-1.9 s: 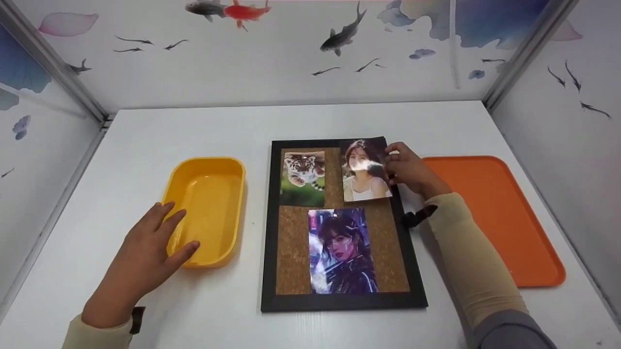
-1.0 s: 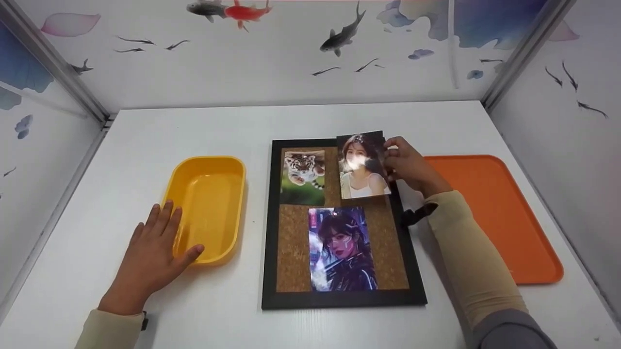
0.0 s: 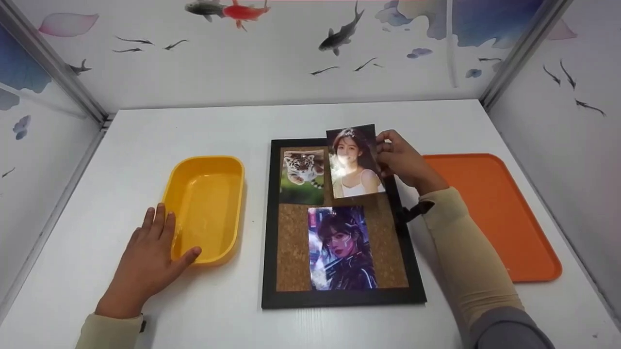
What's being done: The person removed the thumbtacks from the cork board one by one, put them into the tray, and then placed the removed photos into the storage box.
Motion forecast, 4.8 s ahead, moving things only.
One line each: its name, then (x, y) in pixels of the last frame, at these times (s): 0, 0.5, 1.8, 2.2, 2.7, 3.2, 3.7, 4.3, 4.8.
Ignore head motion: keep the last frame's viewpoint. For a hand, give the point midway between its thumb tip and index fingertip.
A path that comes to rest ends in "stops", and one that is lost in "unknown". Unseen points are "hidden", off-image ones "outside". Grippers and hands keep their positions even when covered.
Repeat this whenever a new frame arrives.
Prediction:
photo of a woman in a white top: (354, 161) (350, 162) (341, 162) (332, 167) (318, 171) (300, 178) (276, 188) (243, 196) (218, 202)
right hand: (379, 151) (374, 151) (366, 151) (358, 154) (345, 156) (328, 162) (301, 170) (272, 178) (242, 183)

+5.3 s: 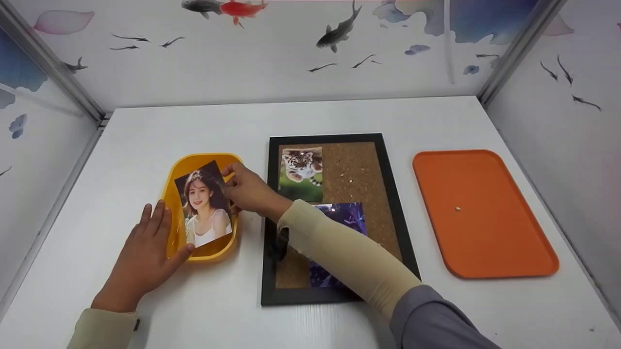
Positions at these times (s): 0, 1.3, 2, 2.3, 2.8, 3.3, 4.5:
photo of a woman in a white top: (203, 205) (196, 211) (195, 216) (195, 218) (192, 220) (194, 217) (201, 221)
right hand: (227, 184) (216, 193) (213, 203) (210, 206) (205, 211) (210, 211) (217, 206)

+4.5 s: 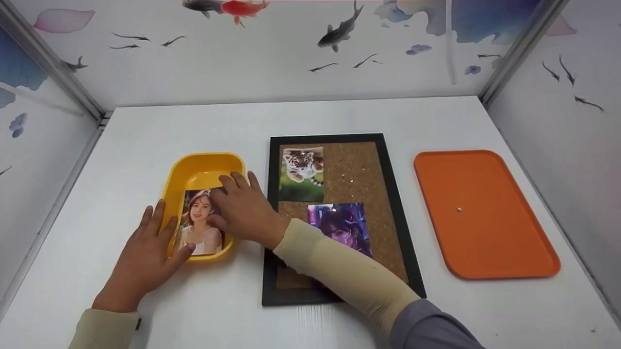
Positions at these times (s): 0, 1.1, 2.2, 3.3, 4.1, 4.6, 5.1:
left hand: (191, 231) (194, 230) (308, 210) (322, 195) unknown
right hand: (218, 206) (291, 190) (323, 177) (317, 163) (309, 156) stops

